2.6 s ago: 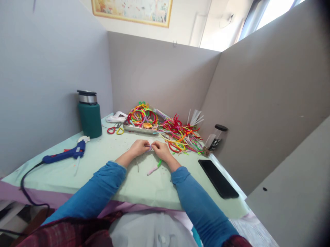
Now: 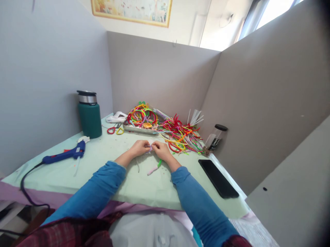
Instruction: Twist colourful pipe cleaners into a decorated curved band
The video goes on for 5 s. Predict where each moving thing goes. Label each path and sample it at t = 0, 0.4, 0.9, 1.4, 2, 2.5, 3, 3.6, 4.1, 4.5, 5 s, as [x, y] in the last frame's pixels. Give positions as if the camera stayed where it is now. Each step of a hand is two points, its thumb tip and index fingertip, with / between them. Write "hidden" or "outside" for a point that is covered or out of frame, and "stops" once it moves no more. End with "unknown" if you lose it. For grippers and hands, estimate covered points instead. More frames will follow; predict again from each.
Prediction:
light purple pipe cleaner: [151, 148] [151, 148] [150, 148] [150, 147] [146, 143] [145, 143] [142, 141] [143, 141] stops

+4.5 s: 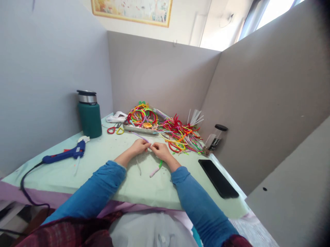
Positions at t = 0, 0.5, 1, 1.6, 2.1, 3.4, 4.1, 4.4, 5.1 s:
left hand: [152, 144]/[147, 151] [152, 142]/[146, 150] [152, 140]/[149, 146] stops

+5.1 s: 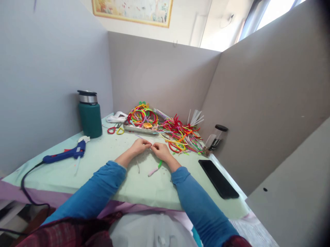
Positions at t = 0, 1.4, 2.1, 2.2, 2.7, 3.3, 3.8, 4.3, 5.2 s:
light purple pipe cleaner: [146, 141] [145, 140] [148, 142] [149, 144] [151, 145] stops

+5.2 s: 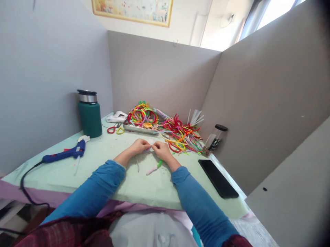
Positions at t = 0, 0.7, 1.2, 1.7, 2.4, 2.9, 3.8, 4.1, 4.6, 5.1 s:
light purple pipe cleaner: [151, 148] [149, 150] [148, 151] [148, 151] [147, 152] [146, 154] [145, 153] [146, 144] [145, 142] [146, 138]

